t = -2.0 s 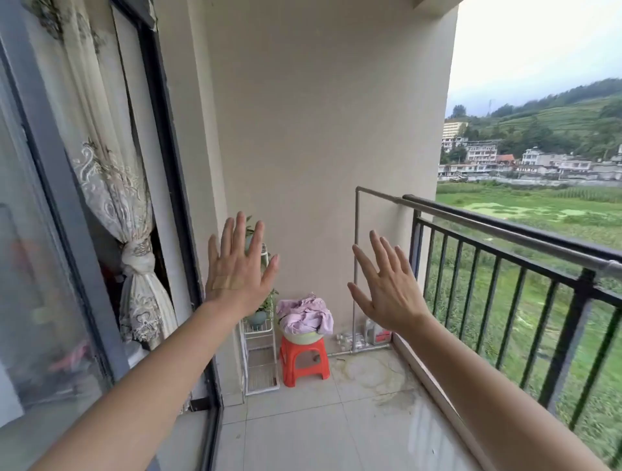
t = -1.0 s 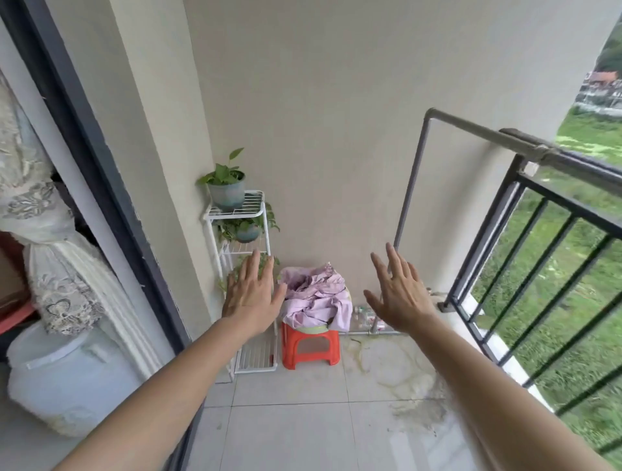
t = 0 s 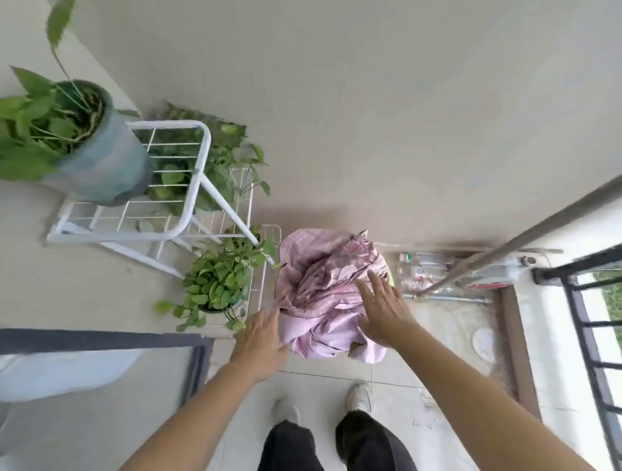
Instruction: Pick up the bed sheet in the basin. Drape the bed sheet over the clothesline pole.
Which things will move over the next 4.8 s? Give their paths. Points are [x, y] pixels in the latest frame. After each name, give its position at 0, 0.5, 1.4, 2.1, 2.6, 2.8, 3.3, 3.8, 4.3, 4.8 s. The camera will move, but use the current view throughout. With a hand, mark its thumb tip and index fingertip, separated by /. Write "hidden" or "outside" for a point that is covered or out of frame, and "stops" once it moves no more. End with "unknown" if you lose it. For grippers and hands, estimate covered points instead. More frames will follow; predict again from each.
pink patterned bed sheet: [328, 291] [333, 283] [329, 291] [377, 210] [390, 127] [392, 118] [394, 81] [374, 61] [508, 118] outside
left hand: [288, 339]/[274, 302] [298, 339]/[294, 297] [300, 283]/[297, 269] [365, 185]/[328, 126] unknown
right hand: [358, 314]/[358, 275] [321, 320]/[318, 292] [351, 275]/[356, 265] [492, 8]/outside outside unknown

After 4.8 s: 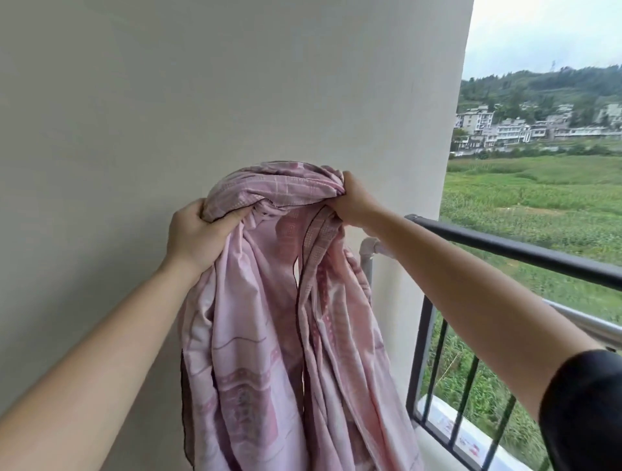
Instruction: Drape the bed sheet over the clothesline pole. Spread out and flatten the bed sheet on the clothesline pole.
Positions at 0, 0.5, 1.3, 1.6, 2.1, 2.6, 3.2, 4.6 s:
pink patterned bed sheet: [287, 320] [308, 279] [509, 324] outside hidden hidden hidden hidden
left hand: [245, 204]/[232, 215] [303, 203]/[281, 198] [489, 339]/[454, 291] outside/[575, 417] unknown
right hand: [324, 193]/[326, 186] [372, 178]/[371, 166] outside/[606, 266] outside outside unknown

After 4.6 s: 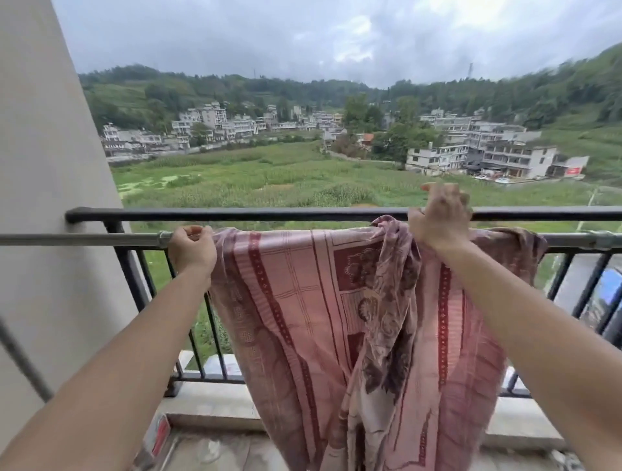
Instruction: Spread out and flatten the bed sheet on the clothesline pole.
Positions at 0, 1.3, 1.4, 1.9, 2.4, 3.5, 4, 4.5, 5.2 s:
pink patterned bed sheet: [364, 335] [195, 307] [192, 307] [126, 314] [76, 312] [120, 311] [154, 321] [240, 339] [351, 329]
left hand: [206, 226]/[203, 231] [62, 226]/[62, 241] [50, 235]/[51, 257] outside outside outside [15, 228]/[29, 238] [186, 243]/[179, 231] [444, 233]/[431, 218]
right hand: [416, 212]/[426, 192] [118, 206]/[118, 213] [105, 215]/[104, 219] [24, 229]/[26, 235] outside/[6, 235] [58, 223]/[103, 243] [113, 236]/[146, 235] [284, 254]/[297, 223] [477, 241]/[531, 239]

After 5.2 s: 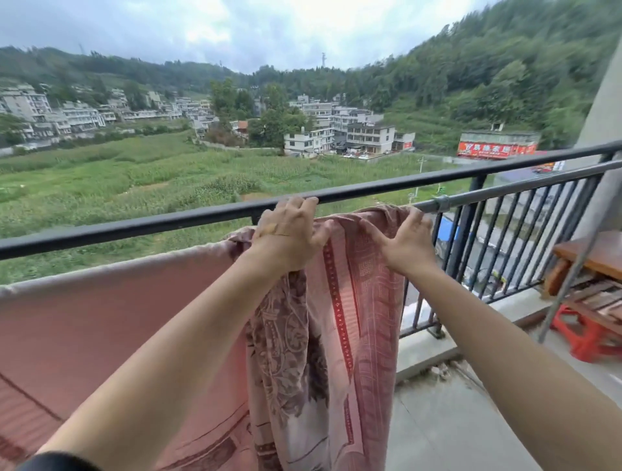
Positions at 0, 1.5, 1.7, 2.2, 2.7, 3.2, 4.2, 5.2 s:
pink patterned bed sheet: [253, 354] [481, 272] [486, 262] [495, 246] [555, 242] [572, 255] [522, 270] [589, 235]
left hand: [331, 221]/[316, 206] [520, 149]/[519, 147] [544, 134]/[544, 133] [514, 153]/[516, 153] [588, 149]/[584, 145] [562, 175]/[551, 168] [418, 211]/[400, 211] [597, 160]/[587, 162]
right hand: [363, 223]/[406, 212] [564, 169]/[559, 164] [551, 166]/[544, 163] [552, 153]/[545, 151] outside/[612, 144] [585, 160]/[576, 156] [569, 161]/[563, 172] outside

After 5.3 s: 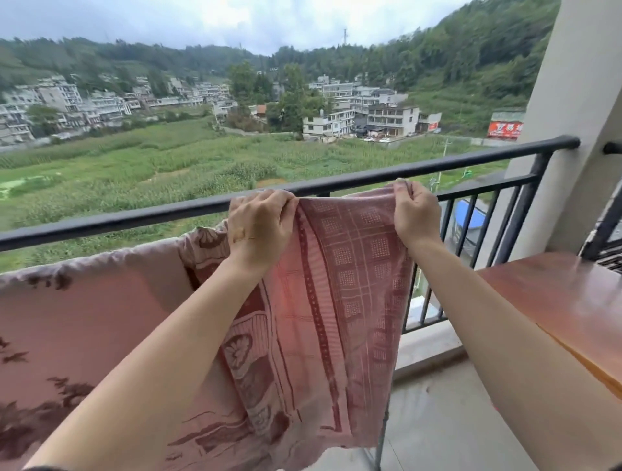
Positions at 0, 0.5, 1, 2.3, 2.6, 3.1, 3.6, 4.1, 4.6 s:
pink patterned bed sheet: [228, 345] [254, 333] [221, 341] outside outside outside outside outside outside
left hand: [292, 199]/[291, 202] [341, 196]/[337, 209] [303, 188]/[304, 206] outside outside outside unknown
right hand: [401, 181]/[397, 203] [396, 189]/[401, 183] [370, 194]/[376, 201] outside outside outside outside unknown

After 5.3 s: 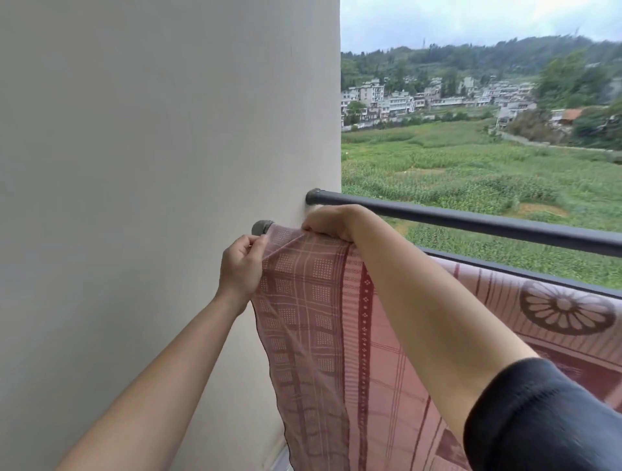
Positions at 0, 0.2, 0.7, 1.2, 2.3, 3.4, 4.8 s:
pink patterned bed sheet: [403, 359] [395, 357] [380, 338] [411, 378] outside outside hidden
left hand: [264, 234]/[269, 253] [264, 231]/[269, 244] [226, 203]/[234, 210] [251, 236]/[252, 263] [341, 238]/[335, 215] outside unknown
right hand: [311, 232]/[310, 242] [305, 232]/[304, 250] [267, 181]/[277, 188] [284, 217]/[311, 231] [523, 351]/[595, 287] outside unknown

